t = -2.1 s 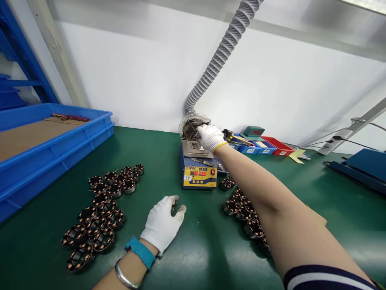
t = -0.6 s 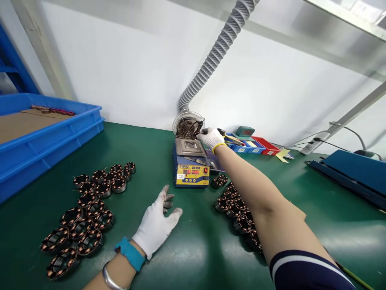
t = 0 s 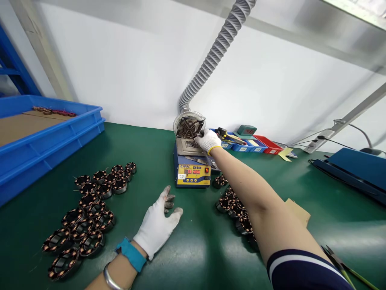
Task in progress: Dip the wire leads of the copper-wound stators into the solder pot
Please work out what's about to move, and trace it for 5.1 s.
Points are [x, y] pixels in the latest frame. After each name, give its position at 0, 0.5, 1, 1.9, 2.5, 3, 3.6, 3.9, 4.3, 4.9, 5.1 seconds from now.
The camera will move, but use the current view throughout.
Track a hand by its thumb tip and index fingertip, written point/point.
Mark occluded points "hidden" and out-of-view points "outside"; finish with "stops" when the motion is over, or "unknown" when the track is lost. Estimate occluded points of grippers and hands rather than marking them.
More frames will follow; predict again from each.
copper-wound black stator: [200, 135] [204, 132] [205, 179] [213, 207] stops
copper-wound black stator: [119, 186] [119, 186] [134, 192] [159, 202] [167, 204] [173, 202] [173, 200] [175, 199] [176, 199] [179, 193] [198, 157]
left hand: [179, 207]/[169, 187] [178, 206]/[170, 187] [159, 195]/[151, 178] [165, 206]/[160, 185] [167, 212]/[168, 203] [168, 203]/[162, 211] [164, 204]/[155, 212] [164, 196]/[163, 209] [154, 197]/[150, 202] [154, 193]/[152, 195] [176, 208]/[171, 194]
right hand: [195, 138]/[199, 134] [197, 137]/[201, 132] [205, 188]/[200, 189] [166, 209]/[167, 193] [171, 208]/[171, 191] [173, 208]/[173, 190] [175, 206]/[175, 189] [176, 204]/[178, 188] [176, 204]/[178, 188] [180, 198]/[181, 183] [197, 159]/[200, 146]

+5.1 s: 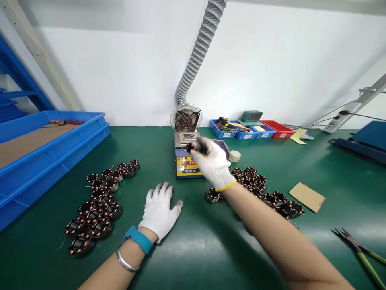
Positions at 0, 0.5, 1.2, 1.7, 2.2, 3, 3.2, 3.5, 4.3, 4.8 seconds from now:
copper-wound black stator: [193, 147] [190, 125] [186, 131] [159, 185] [178, 158] [198, 129] [197, 127] [198, 128] [202, 196] [204, 194]
copper-wound black stator: [113, 210] [113, 210] [113, 210] [113, 210] [113, 210] [113, 210] [113, 210] [113, 210] [113, 210] [142, 194]
left hand: [177, 198]/[173, 186] [179, 200]/[175, 187] [180, 200]/[174, 185] [167, 187]/[156, 174] [182, 196]/[165, 174] [180, 196]/[168, 176] [180, 196]/[169, 176] [180, 196]/[169, 176] [164, 195]/[156, 185] [149, 194]/[147, 195]
right hand: [192, 150]/[194, 137] [191, 131]/[191, 126] [185, 134]/[186, 126] [158, 189]/[162, 181] unknown

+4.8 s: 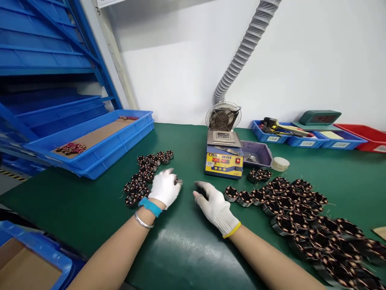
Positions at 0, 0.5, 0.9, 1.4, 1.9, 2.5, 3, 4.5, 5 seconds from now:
copper-wound black stator: [173, 179] [193, 187] [194, 187] [199, 183] [198, 182] [201, 180] [204, 178] [229, 124] [188, 175]
left hand: [179, 180]/[177, 181] [200, 190]/[199, 180] [197, 190]/[198, 176] [192, 193]/[190, 196] [191, 178]/[186, 186] [179, 169]/[179, 178] [172, 166]/[176, 176] [206, 195]/[202, 180] [195, 179]/[186, 166]
right hand: [194, 192]/[193, 183] [198, 186]/[196, 179] [196, 188]/[195, 177] [199, 184]/[201, 174] [199, 186]/[202, 174] [201, 184]/[205, 173] [204, 182]/[208, 172] [227, 129]/[228, 120] [190, 174]/[193, 168]

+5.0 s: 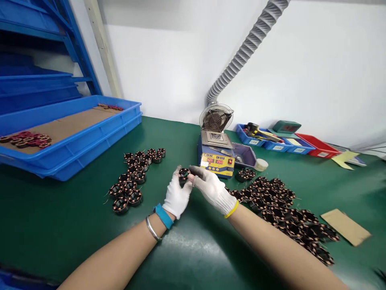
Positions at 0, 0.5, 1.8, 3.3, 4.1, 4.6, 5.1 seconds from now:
copper-wound black stator: [184, 176] [197, 176] [228, 129] [224, 132] [214, 187] [220, 188] [220, 188]
copper-wound black stator: [139, 177] [139, 177] [139, 177] [139, 177] [163, 179] [177, 179] [187, 182]
left hand: [190, 180]/[181, 166] [200, 193]/[193, 170] [201, 198]/[197, 177] [202, 198]/[197, 178] [157, 171]/[146, 167] [179, 183]/[180, 180] [188, 189]/[191, 182]

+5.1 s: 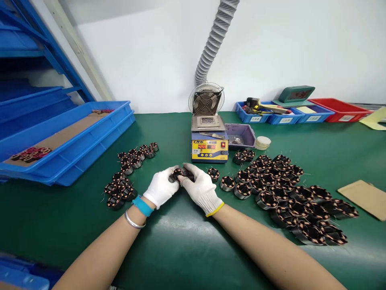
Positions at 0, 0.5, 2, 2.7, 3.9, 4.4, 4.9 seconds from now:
copper-wound black stator: [178, 173] [182, 173] [181, 170] [211, 122] [208, 114] [173, 167] [209, 117]
left hand: [180, 179]/[183, 173] [176, 166]/[173, 174] [178, 171]/[174, 177] [190, 183]/[186, 171] [191, 184]/[186, 170] [179, 171]/[169, 157] [197, 190]/[189, 168]
right hand: [180, 177]/[182, 164] [180, 175]/[181, 162] [181, 173]/[185, 158] [209, 127]/[213, 113] [207, 115]/[210, 105] [168, 170]/[171, 162] [205, 121]/[209, 115]

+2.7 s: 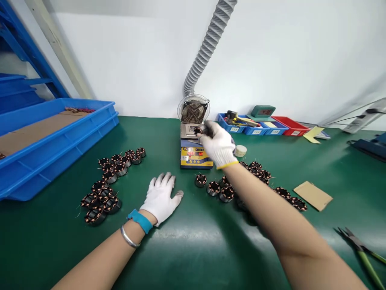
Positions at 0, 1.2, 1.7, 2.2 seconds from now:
copper-wound black stator: [200, 131] [197, 124] [163, 173] [198, 126]
left hand: [179, 190]/[174, 177] [179, 190]/[174, 175] [169, 178]/[158, 163] [185, 196]/[178, 174]
right hand: [197, 135]/[201, 123] [196, 125]/[199, 115] [158, 176]/[160, 168] [194, 129]/[197, 124]

